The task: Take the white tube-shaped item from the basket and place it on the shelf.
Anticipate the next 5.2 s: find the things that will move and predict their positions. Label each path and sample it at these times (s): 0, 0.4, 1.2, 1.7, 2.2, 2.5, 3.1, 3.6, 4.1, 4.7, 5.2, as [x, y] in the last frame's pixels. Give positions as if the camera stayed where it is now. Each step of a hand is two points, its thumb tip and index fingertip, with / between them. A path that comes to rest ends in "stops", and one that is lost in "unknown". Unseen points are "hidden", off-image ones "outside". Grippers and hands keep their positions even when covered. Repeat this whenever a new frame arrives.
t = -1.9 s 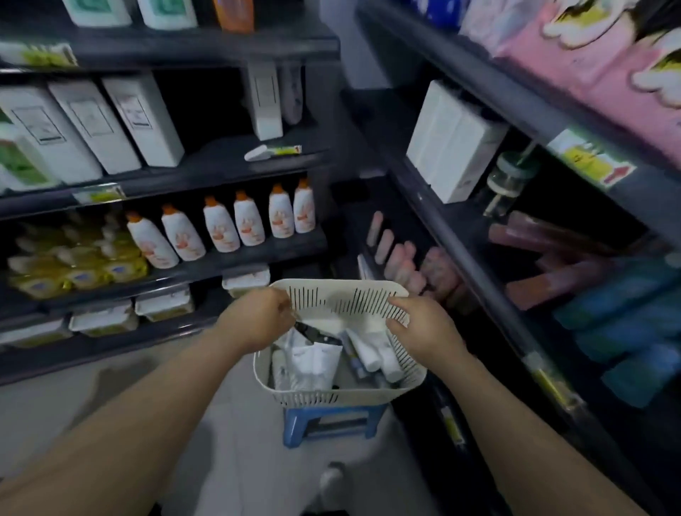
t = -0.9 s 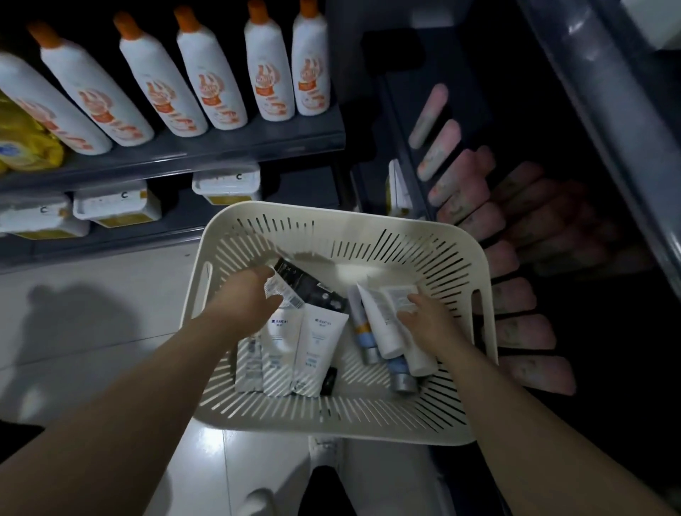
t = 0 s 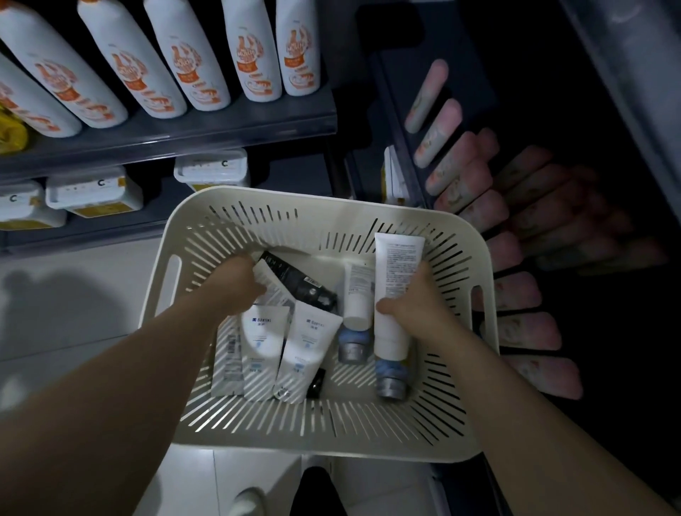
large white Floral tube: [272, 289] [292, 277] hidden hidden hidden hidden hidden hidden hidden hidden hidden
left hand: [262, 286]/[258, 273] [287, 247]/[288, 245] unknown
right hand: [378, 304]/[403, 262] [369, 274]/[416, 246] unknown

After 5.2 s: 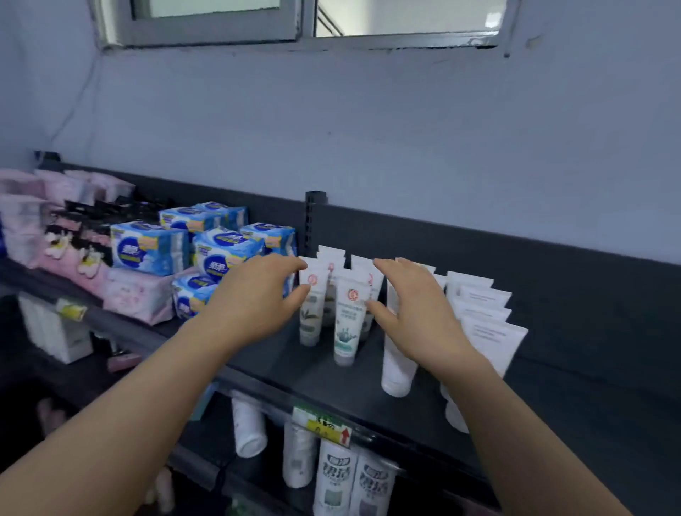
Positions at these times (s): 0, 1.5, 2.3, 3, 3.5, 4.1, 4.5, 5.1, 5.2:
small white tube with blue logo: outside outside outside outside outside [45, 346] [296, 358] [591, 346] [583, 354]
small white tube with blue logo: outside outside outside outside outside [104, 345] [408, 351] outside outside
left hand: [308, 283]/[306, 262] outside outside outside outside [70, 327]/[72, 312] [314, 334]/[303, 312] [595, 321]/[590, 306] [585, 330]/[580, 316]
right hand: [368, 294]/[373, 255] outside outside outside outside [130, 331]/[142, 312] [410, 319]/[427, 305] outside outside

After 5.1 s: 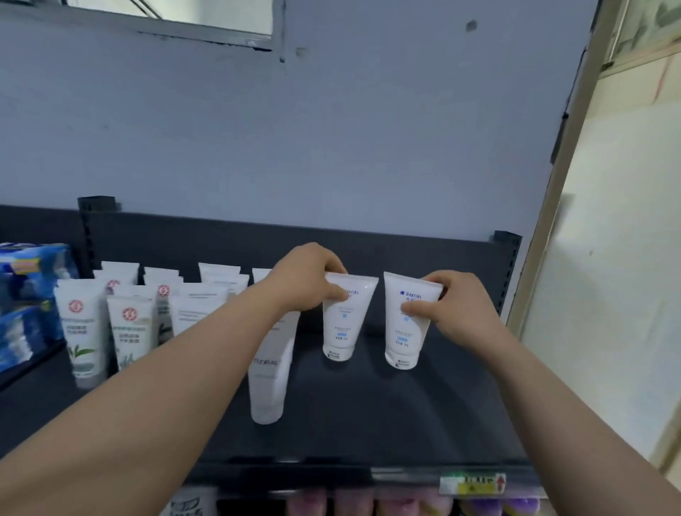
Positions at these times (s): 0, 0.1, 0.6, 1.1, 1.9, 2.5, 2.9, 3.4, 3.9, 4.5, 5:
small white tube with blue logo: [346, 315] [350, 322] [340, 334] [329, 326] stops
small white tube with blue logo: [408, 319] [406, 324] [387, 340] [365, 348] [345, 350] [357, 340] stops
left hand: [348, 293]/[347, 280] [351, 301]/[349, 290] [337, 315]/[336, 306] [335, 282]/[336, 276] [284, 279]/[279, 262] outside unknown
right hand: [405, 306]/[414, 297] [405, 312]/[413, 302] [387, 327]/[392, 318] [365, 335]/[369, 325] [338, 310]/[335, 285] outside outside outside outside outside outside

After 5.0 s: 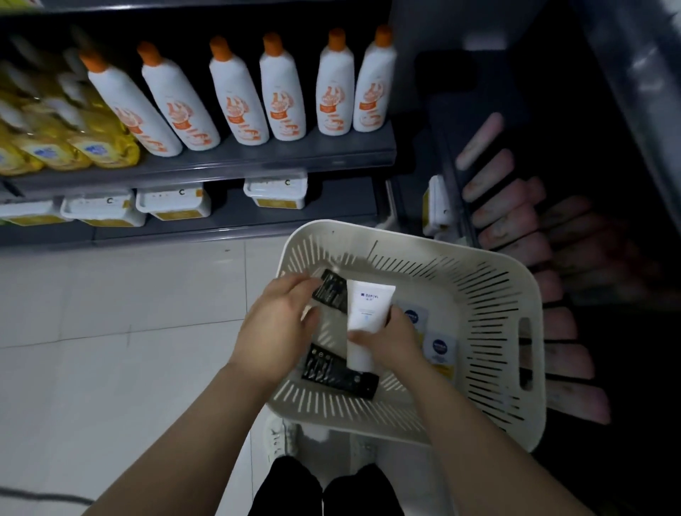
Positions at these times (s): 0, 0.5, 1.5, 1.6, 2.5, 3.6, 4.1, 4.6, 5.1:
small white tube with blue logo: [366, 322] [407, 311] outside hidden hidden hidden hidden hidden hidden
small white tube with blue logo: [308, 332] [312, 323] [593, 214] outside hidden hidden hidden hidden hidden
left hand: [314, 307]/[319, 278] [310, 344]/[297, 336] [583, 211]/[586, 155] outside unknown
right hand: [345, 333]/[370, 315] [388, 325]/[408, 303] outside unknown

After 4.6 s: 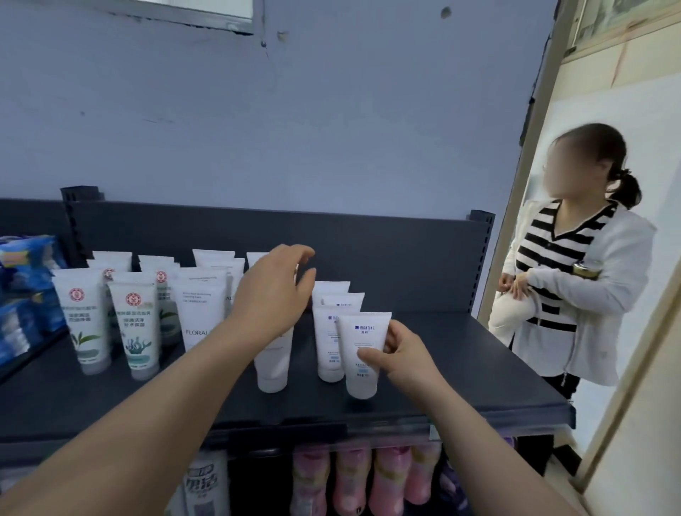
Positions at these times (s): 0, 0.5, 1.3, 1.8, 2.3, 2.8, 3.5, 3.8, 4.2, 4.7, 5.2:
small white tube with blue logo: [363, 353] [346, 358] hidden hidden hidden hidden hidden hidden hidden hidden hidden
left hand: [310, 264]/[311, 246] [261, 288]/[260, 267] outside unknown
right hand: [360, 353]/[364, 331] [346, 352]/[356, 325] outside unknown

